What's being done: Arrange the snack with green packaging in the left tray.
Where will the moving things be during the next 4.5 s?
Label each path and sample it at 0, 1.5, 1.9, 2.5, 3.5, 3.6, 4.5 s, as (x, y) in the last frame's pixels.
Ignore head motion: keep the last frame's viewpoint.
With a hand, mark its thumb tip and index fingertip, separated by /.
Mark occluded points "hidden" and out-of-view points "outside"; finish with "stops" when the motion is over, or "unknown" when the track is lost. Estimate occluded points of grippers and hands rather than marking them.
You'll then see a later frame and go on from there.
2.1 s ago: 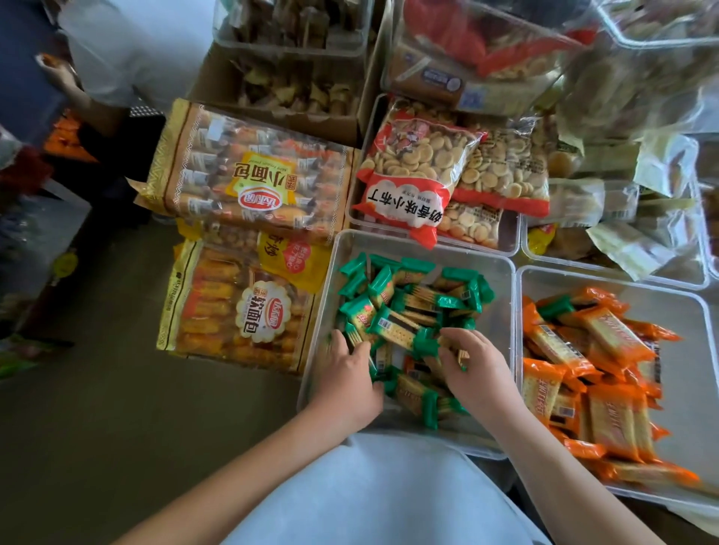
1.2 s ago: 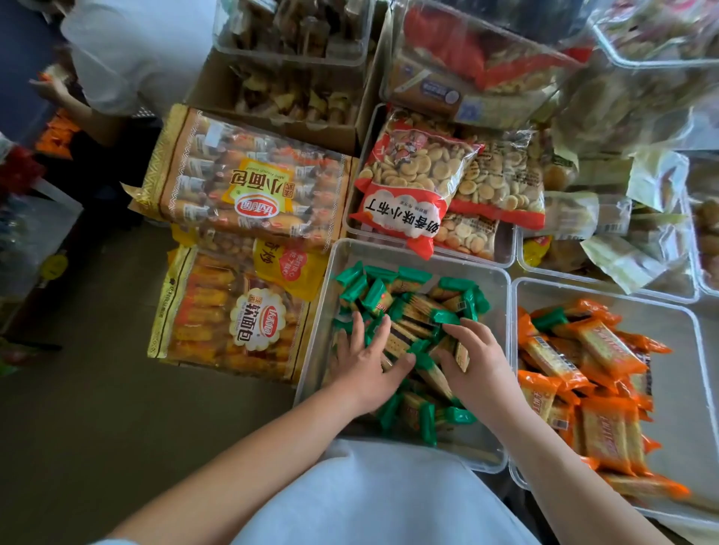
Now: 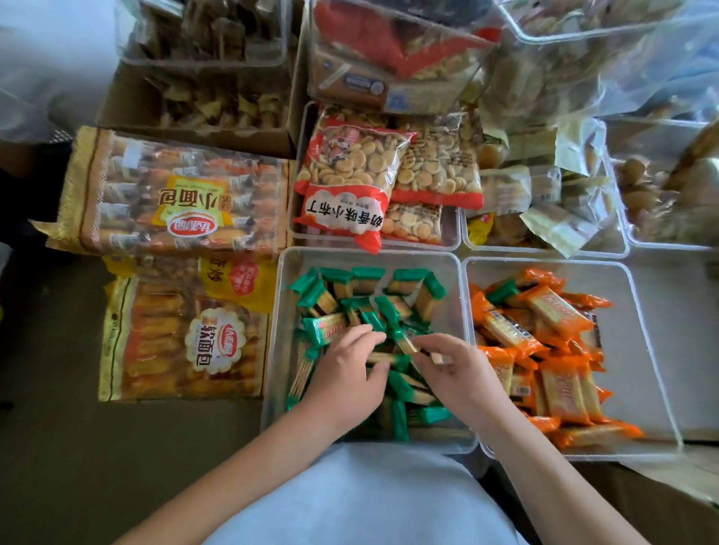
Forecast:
left hand: (384, 357)/(383, 330) (544, 387)/(536, 361) (523, 337)/(527, 302) (606, 443)/(587, 403) (511, 400)/(522, 362) (518, 378)/(529, 346) (488, 395)/(494, 372)
right hand: (417, 355)/(408, 339) (587, 438)/(585, 370) (583, 389)/(583, 340) (629, 372)/(639, 367) (595, 396)/(583, 395) (613, 363)/(600, 358) (512, 435)/(483, 377)

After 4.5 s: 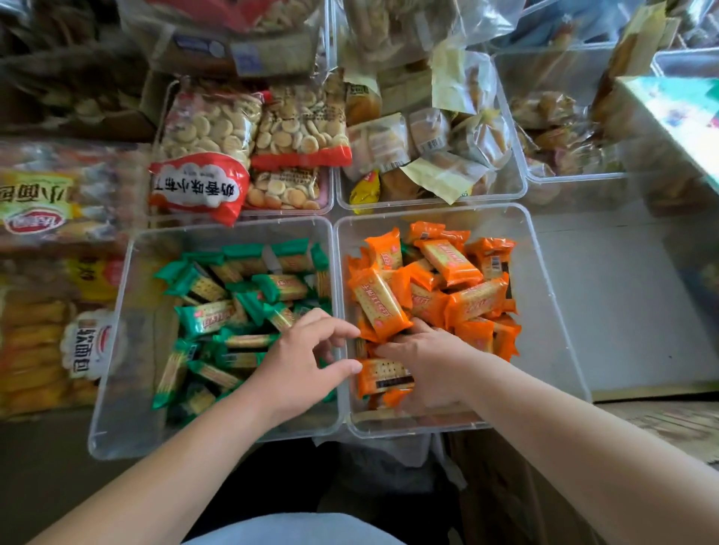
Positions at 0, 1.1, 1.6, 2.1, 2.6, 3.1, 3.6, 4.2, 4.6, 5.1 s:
green snack packet: hidden (368, 363) (372, 367) (322, 338) (312, 341) (303, 343) stops
green snack packet: (416, 252) (416, 252) (416, 252) (416, 252) (416, 252) (416, 252) (416, 252) (416, 252) (416, 252) (434, 270)
left hand: (357, 365)/(359, 337) (334, 351)/(339, 330) (323, 370)/(331, 353) (265, 316)/(268, 302) (332, 335)/(340, 313) (432, 342)/(418, 302) (426, 315)/(411, 271) (434, 267)/(413, 221) (441, 317)/(437, 280) (443, 286)/(426, 277)
right hand: (395, 408)/(370, 348) (348, 351)/(353, 366) (353, 338)/(353, 327) (296, 366)/(303, 309) (410, 342)/(408, 309) (488, 341)/(476, 315) (437, 281)/(438, 251) (479, 263)/(477, 237) (458, 270)/(445, 247) (461, 287)/(446, 284)

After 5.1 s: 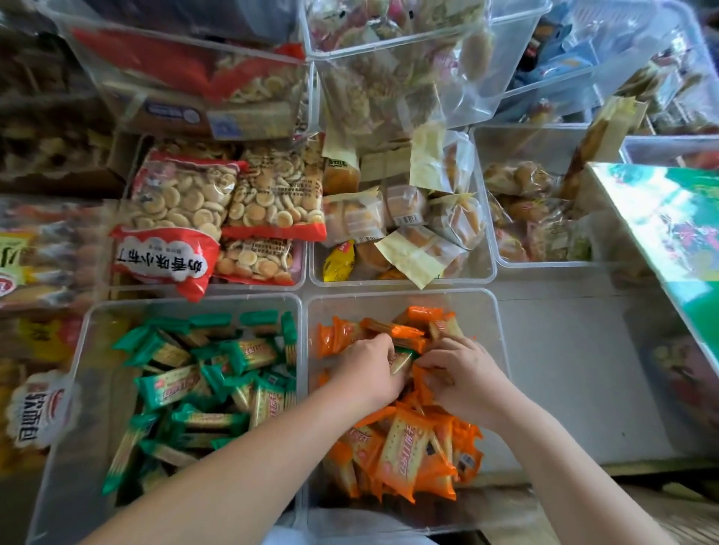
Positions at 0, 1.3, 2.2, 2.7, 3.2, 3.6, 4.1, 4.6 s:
left hand: (410, 374)/(395, 359) (414, 332)/(408, 281) (399, 353)/(411, 330) (369, 359)/(369, 328) (377, 350)/(366, 291) (335, 369)/(334, 336) (409, 378)/(410, 352) (360, 332)/(365, 308)
right hand: (427, 378)/(414, 368) (457, 361)/(465, 335) (417, 351)/(436, 331) (410, 379)/(413, 353) (437, 352)/(436, 336) (445, 367)/(438, 341) (454, 376)/(450, 365) (417, 360)/(417, 342)

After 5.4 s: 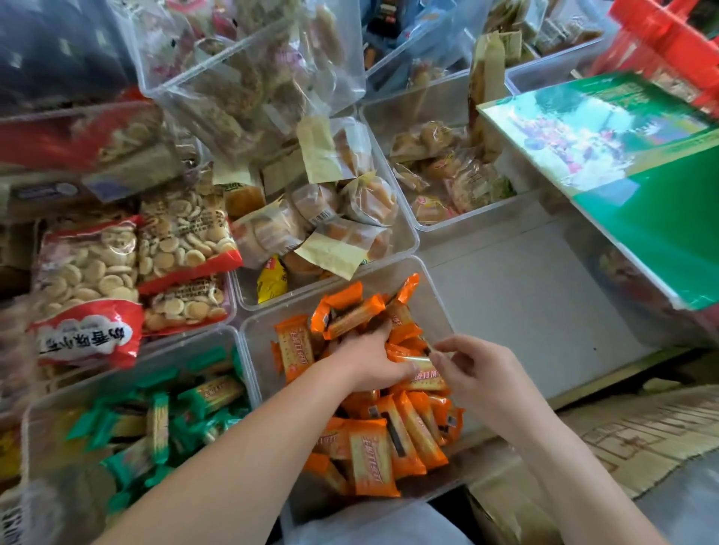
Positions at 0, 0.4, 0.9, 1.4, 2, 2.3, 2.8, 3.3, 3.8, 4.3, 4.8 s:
green snack packet: hidden (361, 364) (361, 364) (360, 358) (359, 350) (359, 346) (310, 376) (244, 415) (224, 410) (174, 410) (184, 414)
green snack packet: hidden hidden hidden hidden hidden (362, 381) (353, 376) (347, 372) (310, 360) (239, 449) (239, 449)
left hand: (422, 366)/(391, 314) (351, 389)/(354, 354) (305, 366)/(304, 331) (375, 362)/(377, 341) (381, 378)/(376, 371) (348, 367)/(358, 361) (299, 393)/(293, 357) (232, 429)/(227, 414) (203, 426)/(194, 410) (160, 444)/(156, 414) (291, 418)/(296, 383)
right hand: (433, 350)/(431, 349) (401, 365)/(385, 341) (389, 362)/(393, 340) (426, 337)/(422, 328) (427, 345)/(421, 340) (408, 358)/(404, 352) (320, 381)/(317, 358) (344, 373)/(342, 360) (302, 366)/(301, 367) (228, 444)/(232, 431) (384, 385)/(389, 351)

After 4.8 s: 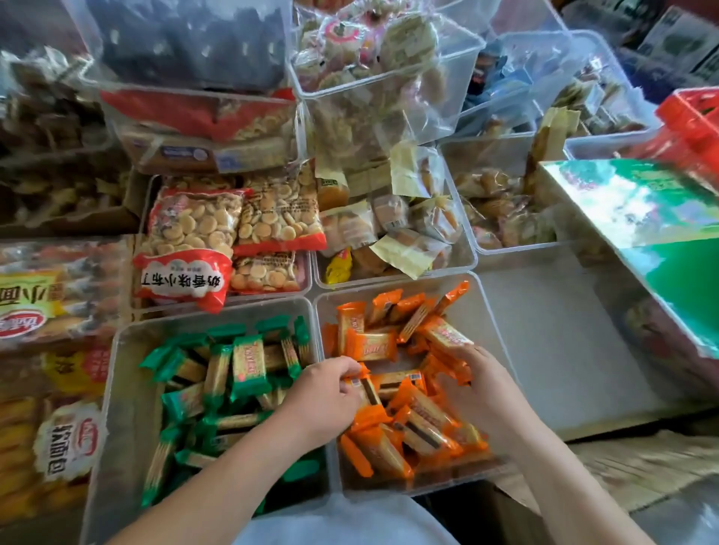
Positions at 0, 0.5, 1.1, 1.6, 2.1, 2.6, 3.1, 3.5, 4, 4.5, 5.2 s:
left hand: (357, 382)/(361, 355) (367, 373)/(367, 352) (388, 365)/(377, 317) (348, 315)/(327, 283) (407, 377)/(402, 351) (429, 396)/(416, 339) (384, 366)/(380, 336) (460, 387)/(464, 363) (461, 426)/(460, 379) (445, 365)/(423, 325) (381, 370)/(379, 348)
right hand: (439, 373)/(444, 346) (429, 361)/(442, 339) (418, 354)/(416, 323) (435, 370)/(446, 346) (412, 364)/(435, 350) (434, 389)/(434, 338) (468, 367)/(447, 342) (520, 390)/(519, 378) (540, 400)/(540, 392) (524, 395)/(524, 379) (413, 438)/(424, 360)

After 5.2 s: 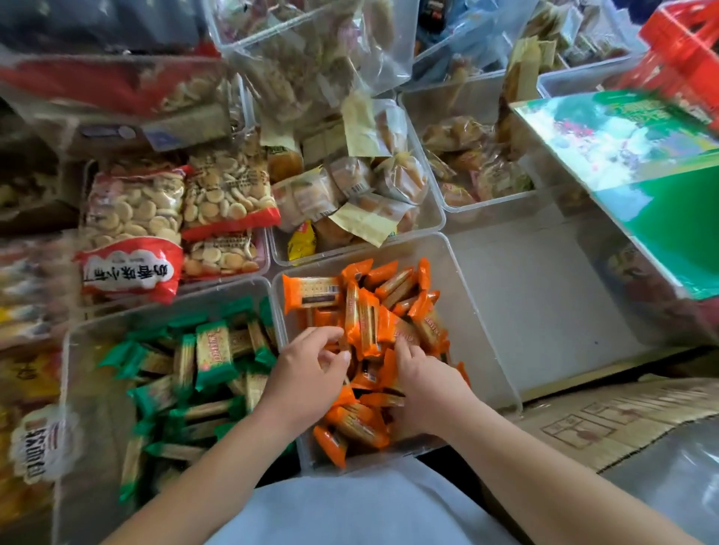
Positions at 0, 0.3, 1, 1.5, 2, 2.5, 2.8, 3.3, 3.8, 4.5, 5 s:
green snack packet: hidden hidden hidden hidden (390, 389) (356, 363) (295, 367) (235, 397) stops
left hand: (343, 345)/(342, 323) (349, 361)/(351, 333) (352, 379)/(357, 365) (412, 397)/(414, 381) (399, 391)/(405, 364) (347, 353)/(349, 316) (270, 362)/(263, 325) (321, 399)/(321, 356) (350, 398)/(356, 370) (356, 389)/(361, 367) (431, 415)/(438, 392)
right hand: (387, 409)/(395, 330) (406, 373)/(408, 346) (380, 402)/(373, 368) (466, 341)/(469, 332) (471, 344)/(473, 344) (405, 381)/(402, 368) (386, 397)/(387, 397) (403, 387)/(393, 379) (413, 389)/(403, 390) (406, 369)/(415, 396) (456, 354)/(454, 356)

